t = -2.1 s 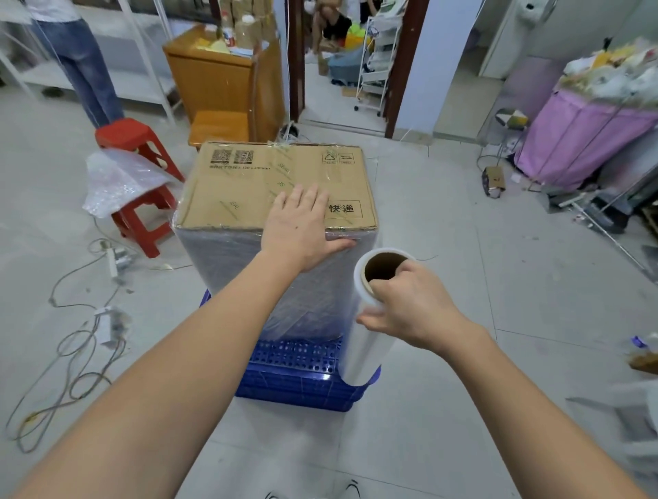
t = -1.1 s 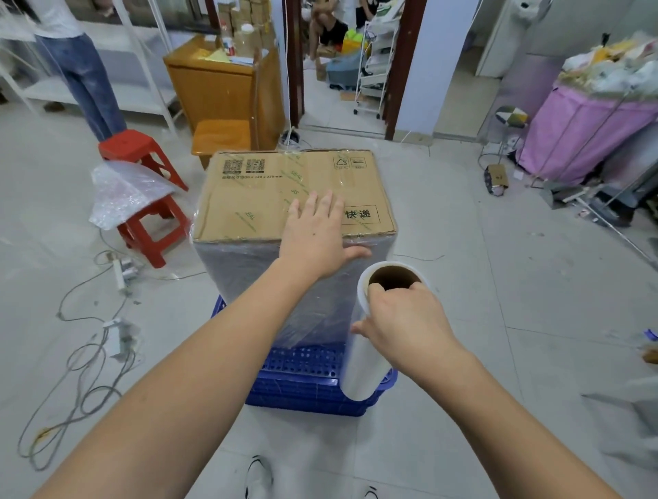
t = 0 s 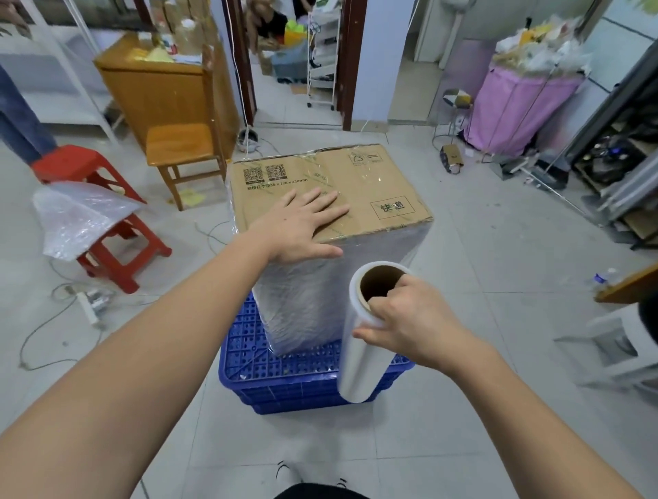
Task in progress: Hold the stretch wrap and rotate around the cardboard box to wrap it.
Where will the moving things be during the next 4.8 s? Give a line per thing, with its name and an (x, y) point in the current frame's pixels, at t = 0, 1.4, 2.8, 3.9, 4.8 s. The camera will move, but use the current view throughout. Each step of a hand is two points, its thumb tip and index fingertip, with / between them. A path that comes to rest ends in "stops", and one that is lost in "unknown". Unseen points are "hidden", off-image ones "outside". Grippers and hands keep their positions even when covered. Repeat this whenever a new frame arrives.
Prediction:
roll of clear stretch wrap: (370, 329) (283, 329) (265, 319) (171, 302) (191, 282)
large cardboard box: (321, 242) (298, 236) (259, 222) (261, 217) (254, 205)
left hand: (344, 249)/(347, 201) (343, 245)/(347, 202) (241, 275)/(308, 231) (251, 273)/(307, 230) (230, 216)/(281, 194)
right hand: (351, 331)/(391, 324) (285, 348)/(303, 345) (258, 277)/(289, 312) (146, 283)/(180, 289) (201, 284)/(196, 287)

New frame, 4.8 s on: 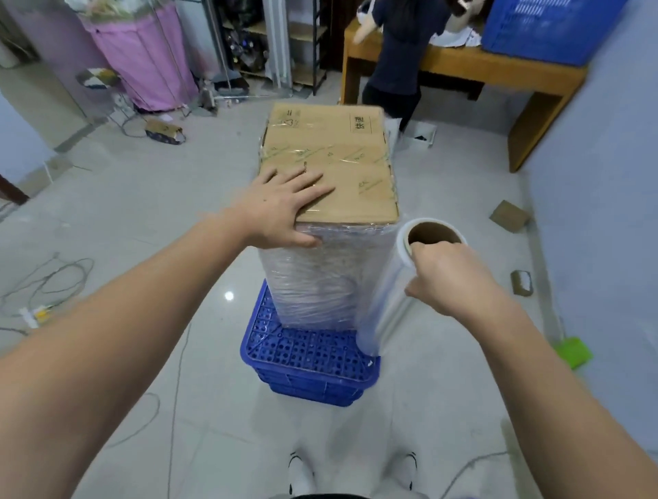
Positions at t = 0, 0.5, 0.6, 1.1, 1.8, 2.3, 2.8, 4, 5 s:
roll of clear stretch wrap: (401, 286) (384, 299) (380, 303) (350, 340) (354, 343) (320, 366) (315, 379) (291, 346) (163, 308)
large cardboard box: (327, 211) (321, 212) (319, 213) (325, 213) (317, 215) (302, 218) (304, 219) (272, 190) (268, 194)
left hand: (323, 242)/(333, 179) (322, 240)/(330, 177) (319, 240)/(327, 179) (323, 240)/(331, 179) (323, 240)/(331, 178) (319, 240)/(328, 181) (323, 239)/(331, 179) (279, 238)/(315, 202) (282, 233)/(314, 202)
right hand: (405, 278)/(424, 268) (367, 301)/(409, 306) (363, 308)/(397, 312) (346, 367)/(363, 351) (318, 347)/(360, 340) (321, 408)/(340, 403) (325, 420)/(324, 405) (306, 327)/(307, 365) (138, 314)/(164, 314)

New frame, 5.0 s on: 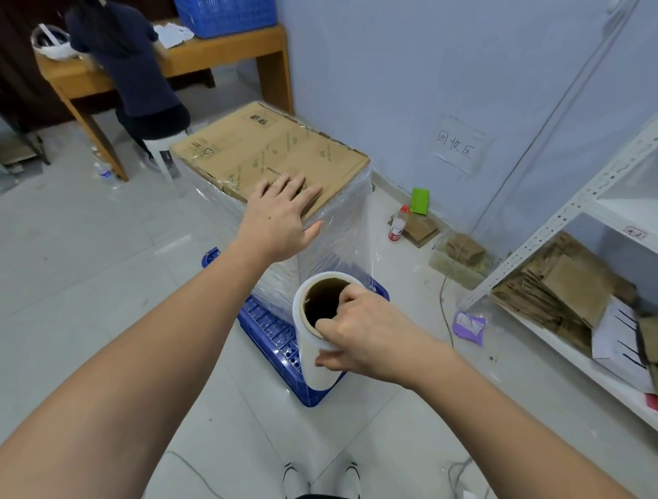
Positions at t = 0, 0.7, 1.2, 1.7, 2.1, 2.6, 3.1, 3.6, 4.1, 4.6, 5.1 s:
roll of clear stretch wrap: (326, 329) (298, 325) (286, 324) (263, 328) (267, 329) (279, 321) (227, 283) (205, 293) (214, 304) (201, 296) (200, 290)
large cardboard box: (276, 204) (264, 203) (255, 202) (264, 207) (266, 206) (267, 211) (274, 205) (277, 208) (276, 211) (268, 203) (248, 185)
left hand: (323, 216)/(316, 181) (322, 231)/(316, 181) (298, 243)/(318, 187) (333, 243)/(340, 187) (331, 245)/(341, 183) (271, 235)/(316, 184) (303, 219)/(332, 179) (310, 225)/(336, 182) (304, 228)/(331, 183) (285, 224)/(322, 192) (235, 210)/(276, 194)
right hand: (315, 354)/(329, 333) (289, 310)/(309, 306) (281, 288)/(307, 309) (247, 350)/(259, 344) (248, 330)/(261, 323) (281, 303)/(299, 294) (221, 270)/(235, 286) (199, 289)/(216, 294) (209, 282)/(223, 296) (213, 266)/(224, 285) (216, 272)/(212, 296)

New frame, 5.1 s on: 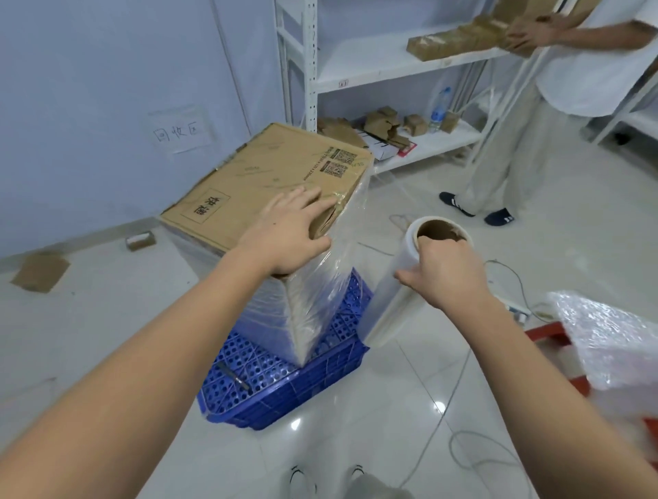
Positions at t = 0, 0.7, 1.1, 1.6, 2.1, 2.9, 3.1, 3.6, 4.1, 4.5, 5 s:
roll of clear stretch wrap: (408, 283) (363, 330) (339, 346) (340, 355) (288, 368) (261, 385) (262, 388) (258, 403) (224, 379) (197, 372) (185, 363)
left hand: (332, 236)/(335, 193) (327, 237)/(332, 193) (325, 237)/(329, 196) (326, 236)/(329, 196) (327, 236)/(329, 196) (279, 291)/(294, 268) (220, 405)/(274, 327) (253, 395)/(281, 352) (234, 331)/(277, 284) (268, 283)/(307, 243) (275, 284)/(309, 240)
right hand: (395, 266)/(425, 264) (360, 341)/(391, 324) (342, 372)/(362, 359) (350, 379)/(370, 364) (319, 394)/(299, 397) (301, 394)/(279, 396) (303, 396)/(284, 400) (258, 414)/(271, 384) (217, 384)/(242, 393) (186, 394)/(204, 401) (178, 381)/(182, 383)

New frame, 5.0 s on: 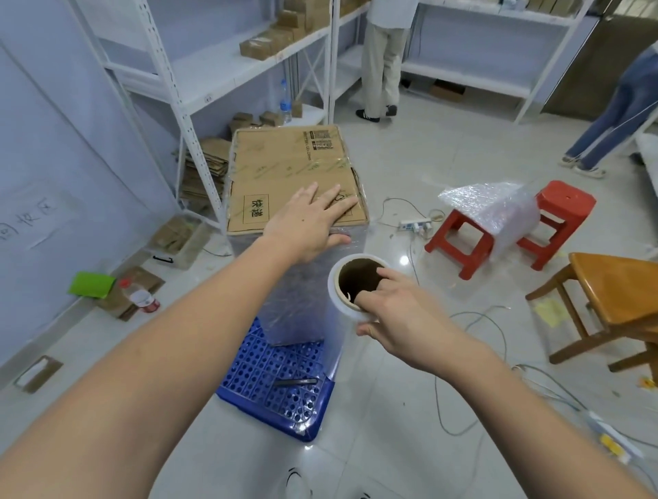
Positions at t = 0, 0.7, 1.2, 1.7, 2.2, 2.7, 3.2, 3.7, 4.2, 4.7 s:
roll of clear stretch wrap: (353, 311) (341, 312) (307, 304) (307, 306) (312, 325) (283, 320) (270, 317) (261, 303) (264, 301) (254, 292)
large cardboard box: (296, 226) (294, 229) (288, 224) (286, 226) (296, 223) (299, 221) (296, 221) (279, 212) (282, 211) (295, 208)
left hand: (352, 235)/(355, 192) (346, 240)/(346, 195) (323, 252)/(343, 202) (292, 243)/(316, 205) (314, 230)/(332, 196) (325, 228)/(339, 193) (321, 232)/(336, 196) (266, 242)/(311, 214) (259, 253)/(310, 211) (299, 253)/(339, 208)
right hand: (354, 329)/(366, 320) (327, 308)/(346, 296) (285, 270)/(317, 283) (285, 278)/(328, 289) (315, 295)/(348, 316) (272, 318)/(304, 319) (254, 300)/(281, 303) (252, 277)/(278, 291) (273, 263)/(287, 286) (262, 273)/(279, 294)

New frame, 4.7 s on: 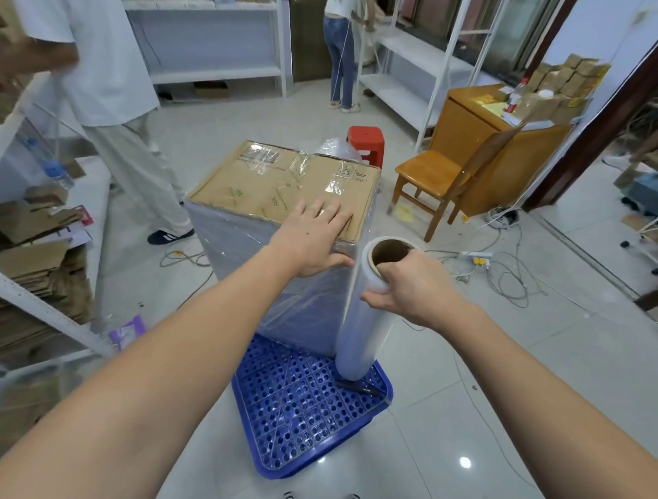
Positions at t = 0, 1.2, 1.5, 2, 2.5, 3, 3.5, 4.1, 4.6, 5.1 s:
roll of clear stretch wrap: (370, 309) (326, 327) (308, 314) (297, 321) (255, 333) (247, 332) (236, 323) (231, 323) (195, 327) (184, 333)
large cardboard box: (285, 237) (281, 234) (270, 233) (267, 232) (273, 236) (272, 237) (252, 226) (226, 216) (230, 236) (240, 244)
left hand: (355, 259)/(348, 206) (332, 263)/(348, 207) (296, 255)/(325, 204) (301, 249)/(326, 203) (316, 250)/(335, 203) (314, 256)/(331, 206) (275, 241)/(310, 217) (181, 254)/(246, 218) (201, 288)/(262, 240) (198, 314)/(255, 264)
right hand: (360, 291)/(398, 289) (341, 336)/(343, 326) (284, 324)/(326, 301) (291, 294)/(320, 311) (249, 345)/(265, 343) (214, 320)/(249, 327) (232, 287)/(251, 318) (239, 291)/(250, 326) (192, 331)/(212, 347) (171, 329)/(197, 338)

